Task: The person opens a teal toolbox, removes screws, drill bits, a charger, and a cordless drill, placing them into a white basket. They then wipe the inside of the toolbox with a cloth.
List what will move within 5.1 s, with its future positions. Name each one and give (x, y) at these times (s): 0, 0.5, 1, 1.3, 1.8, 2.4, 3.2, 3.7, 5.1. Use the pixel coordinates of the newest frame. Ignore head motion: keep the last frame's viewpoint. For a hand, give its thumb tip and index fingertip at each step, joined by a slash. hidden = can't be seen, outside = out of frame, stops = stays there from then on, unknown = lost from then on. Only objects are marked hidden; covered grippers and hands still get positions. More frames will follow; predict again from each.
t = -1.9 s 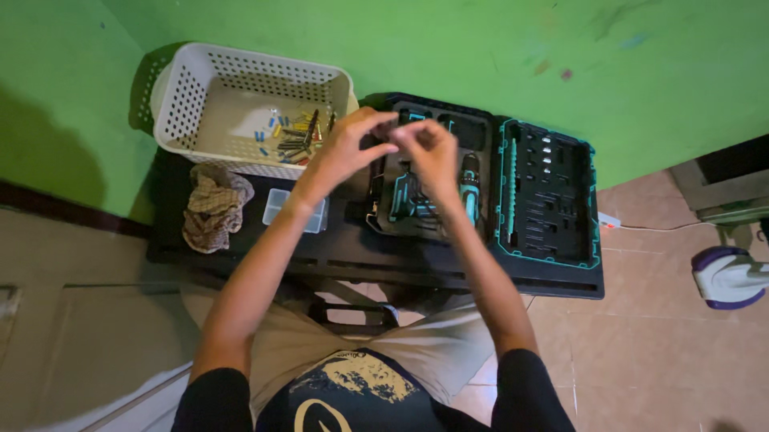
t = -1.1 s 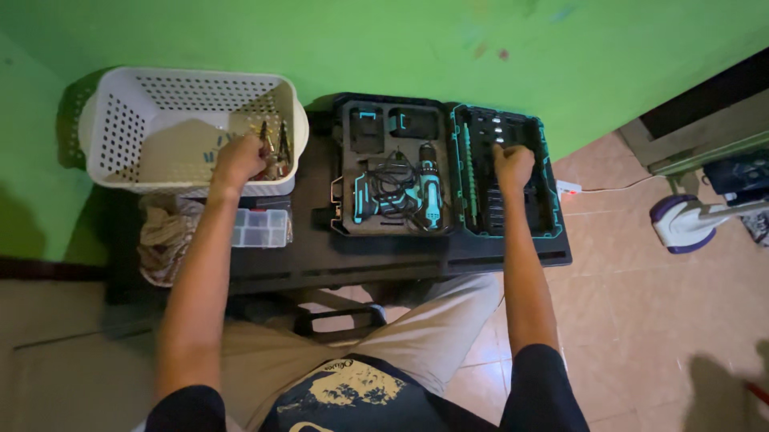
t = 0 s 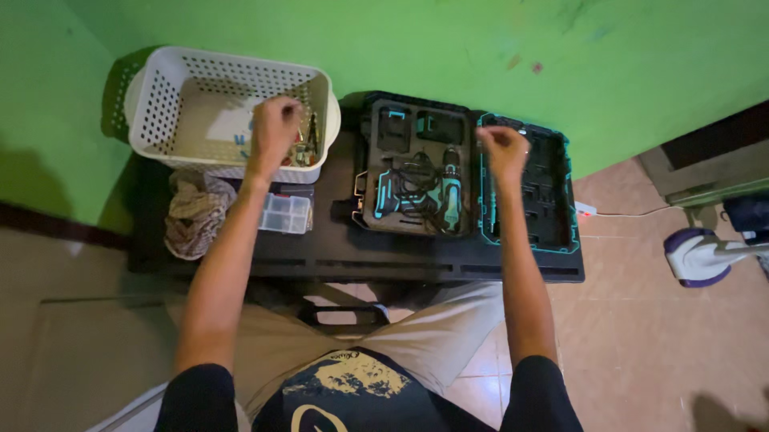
small silver socket: (481, 131) (356, 132) (286, 134) hidden hidden hidden hidden hidden hidden
small silver socket: (524, 151) (524, 151) (524, 151) (522, 150) (472, 144) (374, 132) hidden hidden hidden
small silver socket: (523, 141) (523, 141) (523, 141) (523, 141) (523, 141) (523, 141) (524, 140) hidden (343, 147)
left hand: (303, 108)/(303, 108) (353, 135)/(353, 124) (288, 139)/(287, 138) (289, 131)/(286, 130) (293, 116)/(288, 118) (377, 144)/(376, 125) (297, 143)/(294, 138) (297, 135)/(293, 132) (327, 148)/(321, 131)
right hand: (479, 131)/(482, 130) (374, 129)/(365, 133) (512, 148)/(520, 152) (514, 137)/(524, 148) (524, 132)/(527, 128) (377, 131)/(372, 133) (518, 129)/(525, 140) (514, 129)/(526, 136) (350, 141)/(351, 145)

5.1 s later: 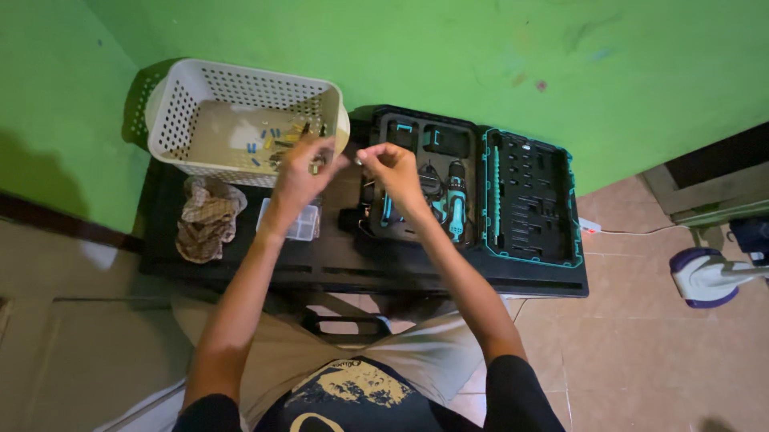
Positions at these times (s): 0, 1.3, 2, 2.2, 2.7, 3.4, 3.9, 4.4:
teal flexible drill shaft: (496, 194) (496, 194) (496, 194) (496, 194) (496, 194) (510, 174) (466, 219) (350, 178)
small silver socket: (526, 146) hidden (395, 126) (336, 139) hidden hidden hidden hidden
left hand: (342, 160)/(336, 144) (310, 124)/(308, 125) (354, 143)/(351, 120) (340, 145)/(344, 126) (299, 147)/(291, 142) (324, 121)/(321, 120) (417, 187)/(431, 164) (327, 175)/(337, 161)
right hand: (364, 155)/(364, 158) (528, 131)/(545, 132) (400, 133)/(402, 132) (341, 135)/(335, 137) (495, 183)/(499, 186) (502, 171)/(509, 184) (452, 197)/(446, 214) (378, 190)/(393, 189)

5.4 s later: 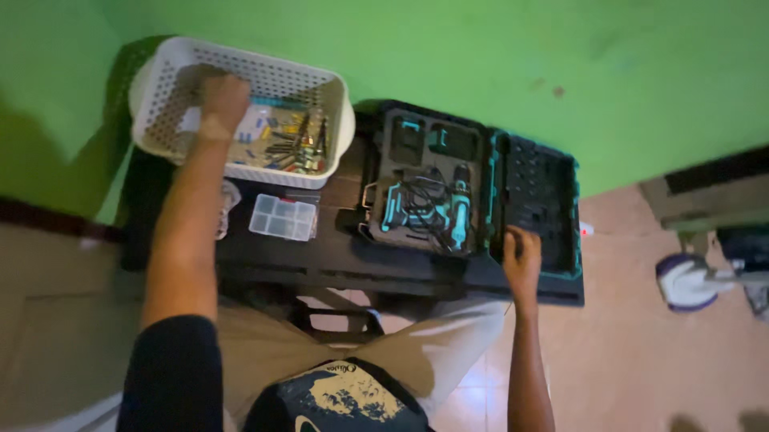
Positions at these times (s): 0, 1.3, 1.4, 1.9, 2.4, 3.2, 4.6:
black charger with cord: (425, 193) (441, 199) (440, 195) (432, 196) (469, 162) (421, 191) (277, 94)
left hand: (242, 94)/(241, 96) (431, 198)/(432, 177) (426, 196)/(428, 177) (417, 192)/(425, 175) (461, 173)/(455, 155) (424, 196)/(409, 177) (292, 120)/(257, 99)
right hand: (509, 238)/(511, 231) (500, 223)/(508, 214) (501, 224)/(509, 214) (502, 224)/(510, 214) (502, 227)/(509, 214) (377, 240)/(408, 215) (346, 194)/(348, 155)

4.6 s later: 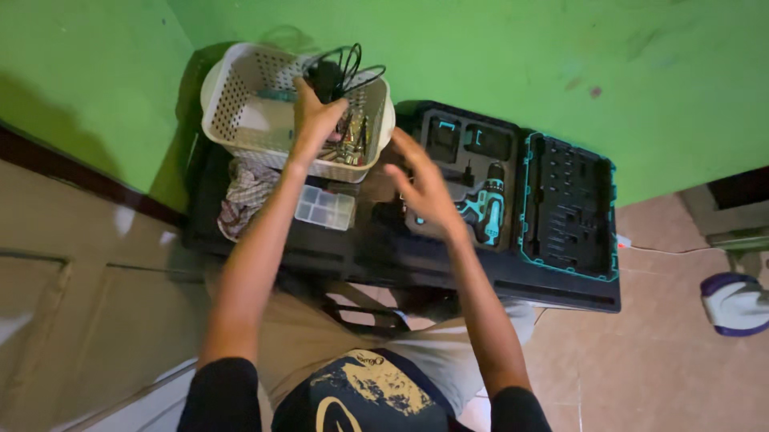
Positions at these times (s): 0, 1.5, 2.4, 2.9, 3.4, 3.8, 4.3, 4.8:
black charger with cord: (329, 79) (339, 132) stops
black and teal battery pack: (488, 142) (475, 138) (481, 137) (492, 131) (509, 175) (434, 186) (282, 100) (263, 107)
left hand: (342, 103)/(310, 84) (459, 191)/(454, 170) (466, 192)/(462, 166) (466, 195)/(462, 169) (474, 169)/(461, 141) (444, 212)/(434, 190) (273, 112)/(260, 97) (253, 96)/(246, 99)
right hand: (388, 170)/(393, 133) (480, 134)/(494, 143) (486, 140)/(473, 123) (501, 146)/(494, 99) (538, 178)/(527, 144) (461, 177)/(452, 154) (449, 167)/(453, 141) (512, 205)/(514, 193)

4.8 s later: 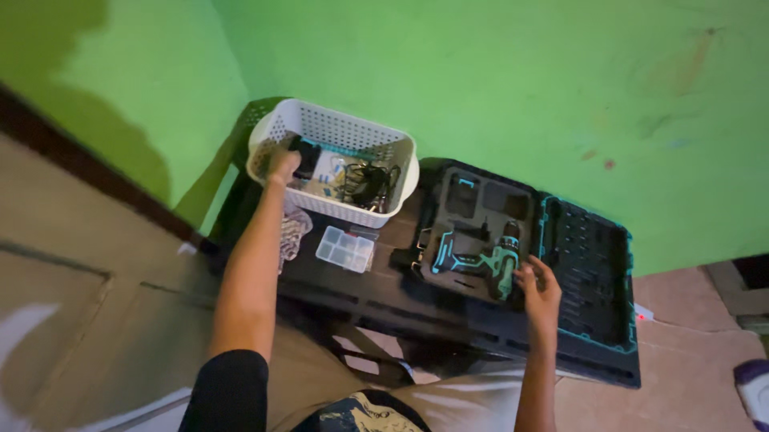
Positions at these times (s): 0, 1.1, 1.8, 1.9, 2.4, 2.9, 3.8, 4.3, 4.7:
black and teal battery pack: (461, 197) (466, 193) (459, 196) (461, 198) (469, 205) (485, 202) (377, 220) (329, 152) (299, 150)
left hand: (296, 148)/(289, 149) (470, 243)/(460, 218) (460, 247)/(453, 228) (460, 248)/(452, 230) (459, 250)/(450, 222) (459, 246)/(449, 232) (379, 247)/(369, 192) (332, 178)/(319, 146) (308, 162)/(282, 141)
right hand: (526, 267)/(529, 256) (458, 186)/(475, 174) (448, 191)/(472, 183) (446, 187)/(488, 177) (462, 189)/(477, 178) (479, 183)/(495, 196) (395, 255)/(384, 197) (406, 195)/(422, 146) (506, 270)/(522, 248)

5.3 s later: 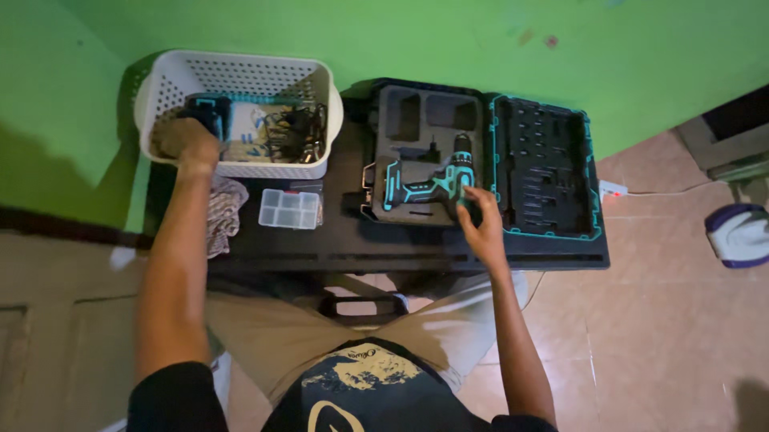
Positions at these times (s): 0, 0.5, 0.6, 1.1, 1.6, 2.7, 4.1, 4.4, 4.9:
teal and black cordless drill: (439, 187) (439, 187) (439, 187) (439, 187) (449, 185) (451, 179) (176, 258) (204, 239) (313, 217)
checked cloth: (225, 212) (225, 212) (225, 212) (225, 212) (225, 212) (225, 212) (212, 194) (254, 200) (342, 214)
left hand: (223, 148)/(171, 128) (359, 163)/(341, 143) (404, 210)/(394, 154) (396, 209)/(398, 165) (381, 227)/(380, 152) (397, 230)/(386, 179) (113, 267)/(106, 250) (129, 245)/(132, 234) (292, 206)/(292, 213)
right hand: (460, 208)/(467, 188) (474, 206)/(480, 189) (484, 195)/(490, 182) (456, 194)/(463, 177) (394, 216)/(394, 156) (465, 140)/(467, 147) (232, 247)/(224, 215) (246, 259)/(232, 252) (321, 232)/(323, 210)

